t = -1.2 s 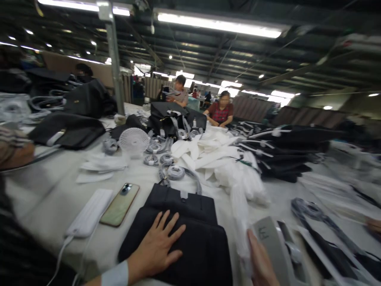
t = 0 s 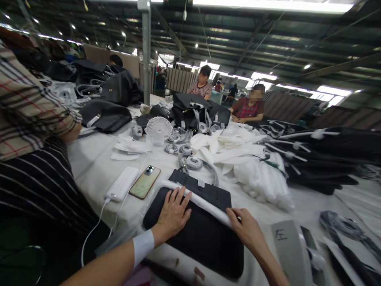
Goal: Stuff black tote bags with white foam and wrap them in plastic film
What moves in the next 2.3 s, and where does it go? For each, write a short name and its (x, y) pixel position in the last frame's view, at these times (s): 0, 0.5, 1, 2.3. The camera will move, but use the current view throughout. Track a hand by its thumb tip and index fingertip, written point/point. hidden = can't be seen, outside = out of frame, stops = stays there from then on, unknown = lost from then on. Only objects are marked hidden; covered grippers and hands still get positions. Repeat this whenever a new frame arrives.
white foam roll: (198, 202) (201, 210) (203, 207) (186, 189)
left hand: (189, 208)/(192, 192) (184, 202)/(188, 194) (188, 200)/(189, 192) (200, 216)/(188, 197)
right hand: (228, 208)/(226, 210) (230, 234)/(228, 224) (247, 230)/(251, 235) (205, 203)/(200, 199)

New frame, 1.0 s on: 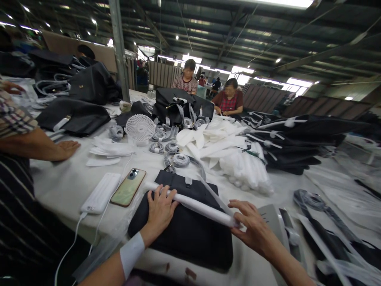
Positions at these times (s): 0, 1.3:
white foam roll: (190, 204) (173, 188)
left hand: (175, 199)/(176, 191) (188, 214)/(175, 196)
right hand: (233, 221)/(237, 225) (192, 200)/(188, 196)

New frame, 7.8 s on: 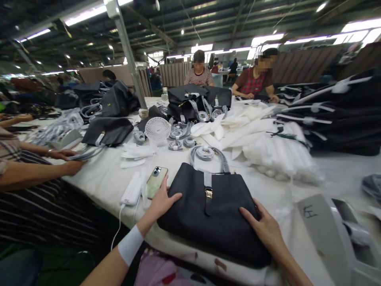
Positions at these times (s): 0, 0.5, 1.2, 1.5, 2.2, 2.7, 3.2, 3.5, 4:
left hand: (180, 192)/(169, 174) (177, 193)/(168, 180) (178, 193)/(174, 182) (176, 194)/(171, 181) (176, 188)/(174, 182) (177, 185)/(176, 180) (177, 185)/(175, 179) (179, 186)/(176, 178) (212, 221)/(210, 194)
right hand: (242, 206)/(248, 197) (243, 204)/(250, 197) (258, 217)/(254, 216) (252, 216)/(262, 211) (252, 211)/(254, 208) (254, 209)/(255, 202) (197, 206)/(196, 193) (196, 206)/(195, 193) (201, 209)/(196, 192)

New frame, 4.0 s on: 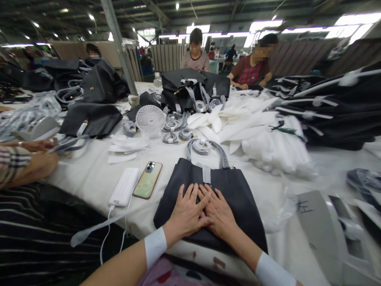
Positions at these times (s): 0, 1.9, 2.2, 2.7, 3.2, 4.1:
black tote bag: (208, 205) (210, 204) (211, 206) (219, 207) (241, 206) (229, 205)
flat white foam strip: hidden hidden (268, 199) (269, 203) (265, 198) (256, 196)
left hand: (212, 221)/(210, 193) (224, 187)/(226, 194) (227, 202)/(230, 198) (258, 218)/(251, 200) (269, 212)/(255, 202) (263, 202)/(250, 201)

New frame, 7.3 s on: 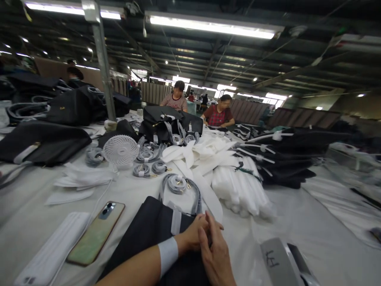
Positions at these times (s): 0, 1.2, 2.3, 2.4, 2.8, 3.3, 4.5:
black tote bag: (158, 242) (161, 259) (159, 252) (156, 257) (138, 258) (130, 244) (142, 262)
flat white foam strip: (207, 195) (179, 193) (123, 251) (118, 257) (71, 228) (118, 231) (109, 250)
left hand: (215, 234)/(220, 230) (176, 202)/(183, 203) unknown
right hand: (203, 230)/(206, 212) (189, 230)/(189, 219) (121, 276)/(123, 239) (119, 278)/(121, 232) (114, 267)/(119, 239) (120, 251)/(126, 248) (110, 262)/(128, 240)

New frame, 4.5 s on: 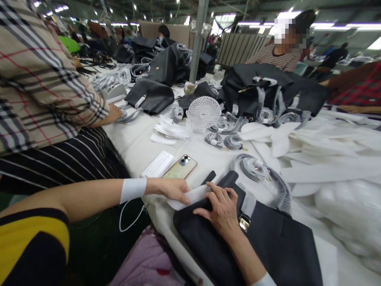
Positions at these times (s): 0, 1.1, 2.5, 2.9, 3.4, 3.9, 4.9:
black tote bag: (247, 238) (252, 239) (287, 254) (292, 261) (291, 261) (289, 257) (287, 250)
smartphone in green case: (180, 168) (181, 171) (188, 170) (188, 170) (173, 165) (172, 164) (176, 165)
left hand: (189, 205)/(184, 205) (190, 180)/(189, 175) (190, 178)/(188, 161) (190, 179)/(189, 161) (181, 162)/(183, 162) (181, 160)/(183, 161) (187, 159)/(192, 163)
right hand: (194, 206)/(206, 198) (194, 209)/(203, 197) (195, 213)/(205, 196) stops

